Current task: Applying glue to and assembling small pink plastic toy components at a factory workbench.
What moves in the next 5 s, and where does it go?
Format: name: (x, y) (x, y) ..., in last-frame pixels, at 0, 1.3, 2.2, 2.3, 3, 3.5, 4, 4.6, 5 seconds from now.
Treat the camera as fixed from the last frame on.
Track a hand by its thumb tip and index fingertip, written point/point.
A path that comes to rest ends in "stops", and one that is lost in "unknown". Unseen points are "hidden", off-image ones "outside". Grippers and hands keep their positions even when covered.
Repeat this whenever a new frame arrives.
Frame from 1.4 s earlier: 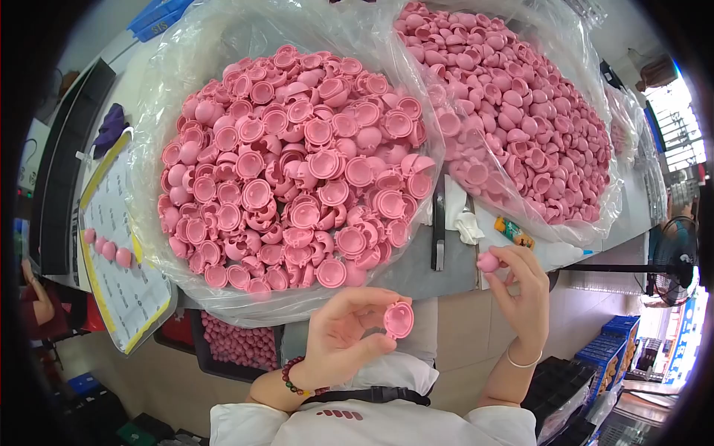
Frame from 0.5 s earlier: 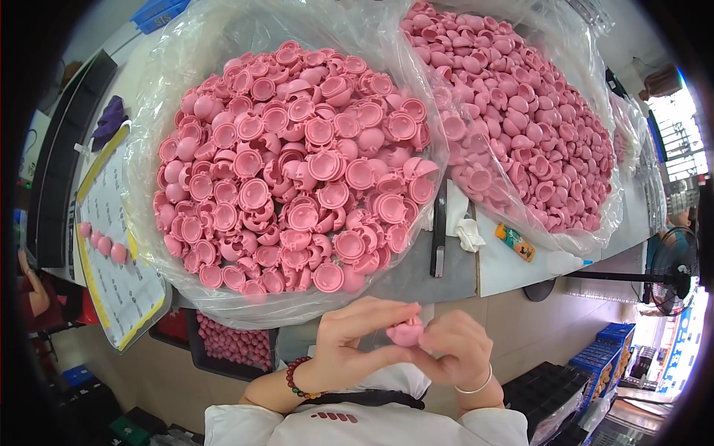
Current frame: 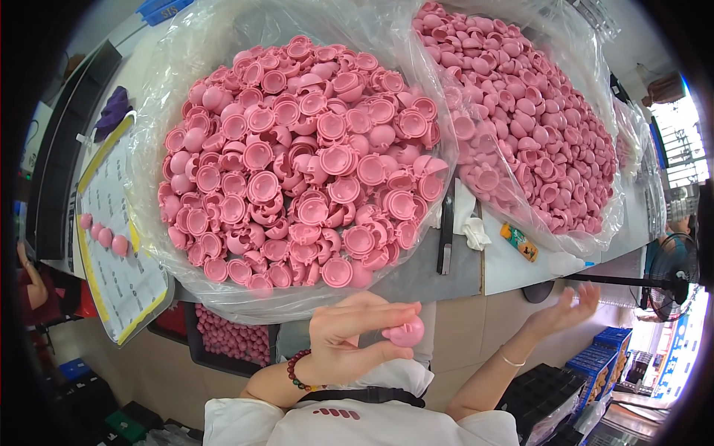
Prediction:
glue bottle with blue nozzle: (566, 264) (501, 254) (441, 362) (429, 351) (517, 327) (478, 364) (485, 357) (485, 350) (532, 320)
pink plastic half-shell: (404, 333) hidden hidden hidden (128, 305) stops
pink plastic half-shell: hidden hidden (357, 311) (370, 304) (410, 321) (406, 326) (404, 326) (396, 327) (398, 322)
left hand: (407, 352)/(409, 312) (222, 236)/(201, 201) (348, 317)/(347, 276) (366, 326)/(369, 287) (401, 341)/(401, 293) (399, 351)/(396, 303) (397, 353)/(395, 306) (389, 353)/(389, 311) (383, 343)/(388, 293)
right hand: (576, 286)/(591, 286) (480, 269)/(487, 249) (426, 379)/(423, 339) (417, 372)/(417, 331) (520, 351)/(514, 304) (467, 400)/(463, 335) (479, 396)/(472, 327) (491, 374)/(477, 320) (529, 353)/(537, 305)

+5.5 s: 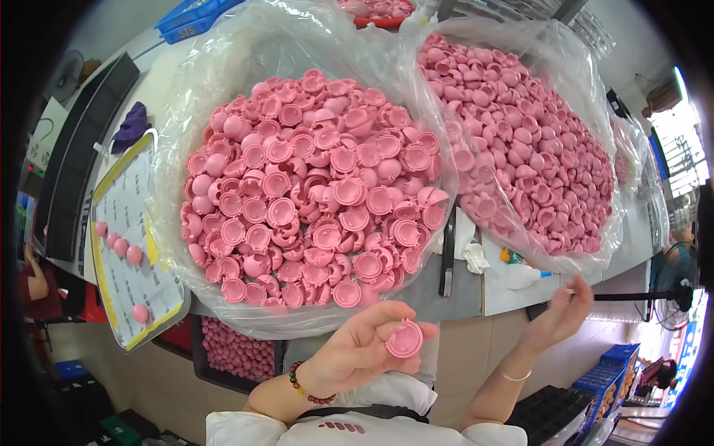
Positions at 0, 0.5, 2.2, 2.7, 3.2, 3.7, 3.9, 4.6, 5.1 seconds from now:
pink plastic half-shell: (404, 339) (397, 346) (379, 327) (383, 328) (415, 341) (422, 343) (424, 345) (415, 352) (389, 343)
pink plastic cap piece: hidden hidden (409, 319) (414, 316) (426, 341) (432, 340) (432, 339) (422, 350) hidden
left hand: (382, 347)/(403, 309) (380, 358)/(399, 323) (379, 345)/(372, 303) (383, 350)/(375, 307) (408, 354)/(415, 320) (411, 357)/(421, 325) (413, 361)/(421, 326) (419, 372)/(422, 337) (359, 346)/(413, 328)
right hand: (560, 282)/(579, 272) (570, 232)/(573, 220) (417, 320)/(431, 298) (412, 329)/(423, 303) (420, 355)/(433, 339) (426, 356)/(439, 343) (424, 355)/(438, 345) (534, 310)/(550, 300) (525, 277)/(526, 263)

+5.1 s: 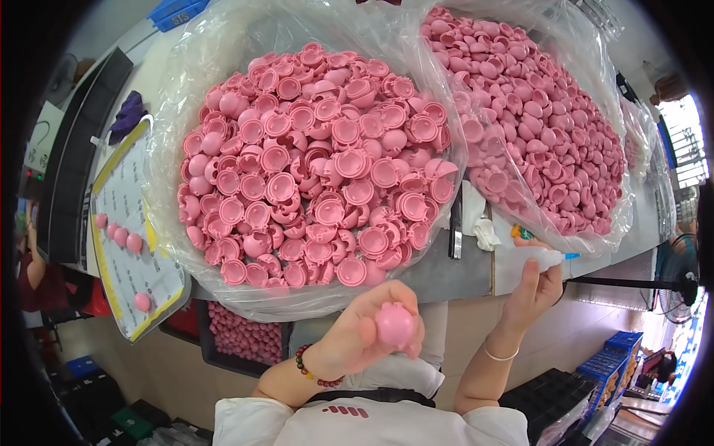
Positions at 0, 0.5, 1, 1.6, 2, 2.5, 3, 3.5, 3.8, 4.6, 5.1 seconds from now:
glue bottle with blue nozzle: (540, 259) (532, 261) (529, 263) (523, 300) (473, 337) (499, 330) (491, 365) (498, 361) (500, 357) (526, 254) (524, 254)
pink plastic half-shell: (394, 324) (325, 360) (131, 214) stops
pink plastic half-shell: hidden hidden hidden (356, 307) (417, 318) (420, 326) (421, 329) (420, 333) (420, 336) (433, 345) (427, 337)
left hand: (363, 329)/(419, 309) (305, 385)/(322, 341) (267, 238)/(256, 196) (341, 305)/(354, 288) (405, 330)/(419, 310) (409, 342)/(412, 298) (409, 353)/(410, 306) unknown
right hand: (535, 257)/(535, 242) (536, 263)/(533, 248) (531, 259)/(525, 247) (527, 307)/(507, 279) (481, 353)/(448, 317) (500, 347)/(487, 305) (490, 405)/(480, 343) (503, 400)/(484, 337) (504, 395)/(485, 334) (523, 263)/(541, 245) (590, 212)/(601, 197)

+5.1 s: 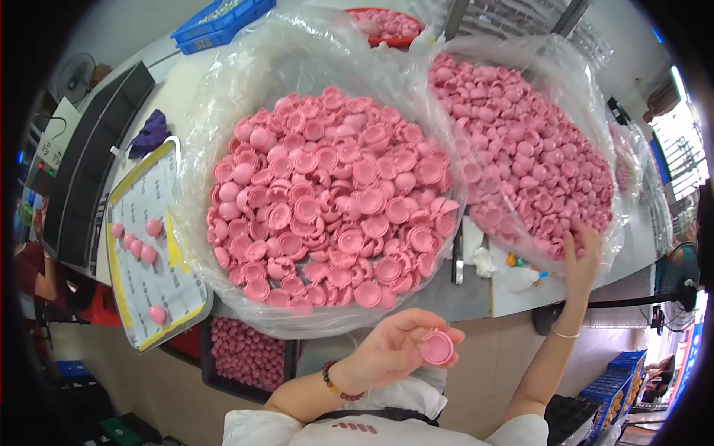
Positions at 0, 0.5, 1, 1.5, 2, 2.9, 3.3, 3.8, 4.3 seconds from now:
pink plastic half-shell: (436, 348) (432, 339) (424, 344) (412, 332) (377, 330) (439, 341) (445, 345) (442, 339) (438, 348)
pink plastic cap piece: hidden hidden hidden (591, 243) (440, 303) (448, 339) (454, 342) (446, 336) (446, 346)
left hand: (417, 358)/(434, 322) (419, 356)/(424, 321) (422, 366)/(421, 328) (408, 367)/(409, 323) (384, 349)/(374, 313) (430, 356)/(440, 324) (436, 360)/(447, 328) (447, 366)/(452, 323) (441, 370)/(448, 333)
right hand: (581, 237)/(590, 222) (569, 228)/(573, 226) (560, 224)/(569, 226) (580, 265)/(592, 242) (443, 316)/(449, 299) (449, 346)/(454, 337) (454, 352)/(460, 347) (450, 357)/(463, 353) (535, 287)/(548, 277)

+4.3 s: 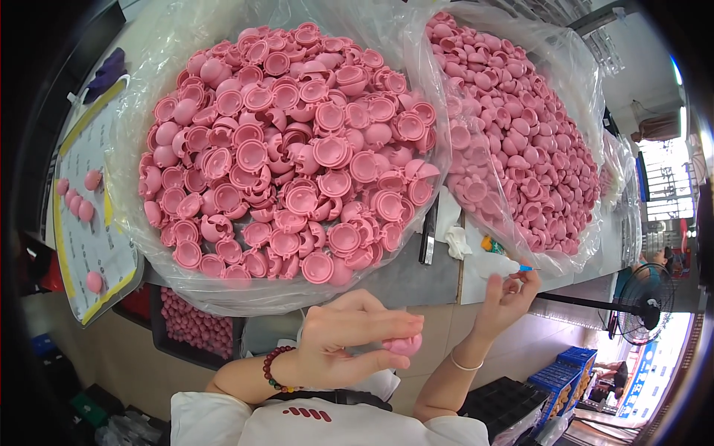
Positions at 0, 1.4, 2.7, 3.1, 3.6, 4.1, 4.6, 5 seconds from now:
glue bottle with blue nozzle: (498, 266) (502, 277) (472, 366) (474, 366) (471, 361) (475, 359) (513, 265) (497, 263)
pink plastic half-shell: (403, 345) (81, 201) stops
pink plastic half-shell: hidden (187, 234) (397, 326) (395, 326) (396, 330) (391, 330) (392, 339) (398, 340)
left hand: (403, 366)/(414, 325) (174, 248)/(160, 224) (385, 353)/(390, 303) (384, 354)/(388, 304) (384, 357)/(392, 307) (377, 353)/(389, 314) (374, 352)/(386, 315) (381, 360)/(395, 315)
right hand: (510, 277)/(525, 268) (503, 281)/(500, 258) (476, 411)/(458, 342) (480, 411)/(462, 341) (475, 404)/(457, 334) (481, 400)/(460, 331) (509, 274)/(524, 263) (554, 273)/(570, 267)

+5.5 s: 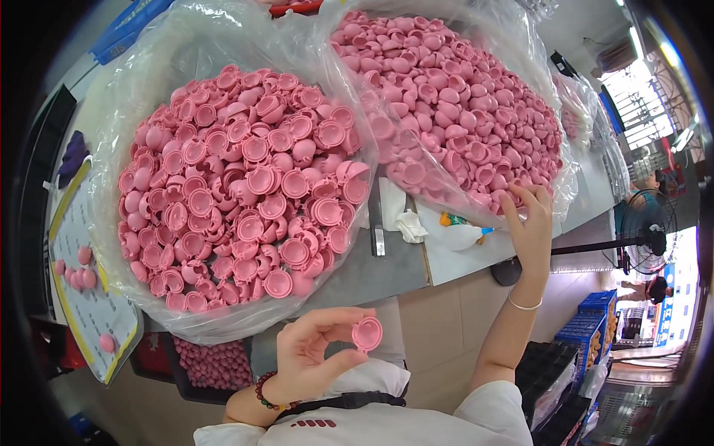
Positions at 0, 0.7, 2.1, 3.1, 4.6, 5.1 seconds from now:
glue bottle with blue nozzle: (461, 237) (461, 237) (463, 236) (461, 250) (433, 305) (456, 328)
pink plastic half-shell: (367, 333) (369, 331) (364, 344) (249, 369) (76, 300) (76, 300)
pink plastic cap piece: hidden (395, 275) (369, 337) (246, 366) hidden hidden
pink plastic half-shell: hidden hidden hidden hidden (367, 313) (350, 320)
left hand: (365, 355)/(359, 314) (364, 355)/(358, 308) (373, 367)/(373, 323) (254, 387)/(234, 348) (361, 330)/(360, 286) (346, 344)/(344, 300)
right hand: (508, 196)/(516, 187) (410, 290)/(416, 267) (467, 241)/(479, 222) (460, 247)/(455, 239) (436, 317)/(425, 270) (472, 355)/(452, 298)

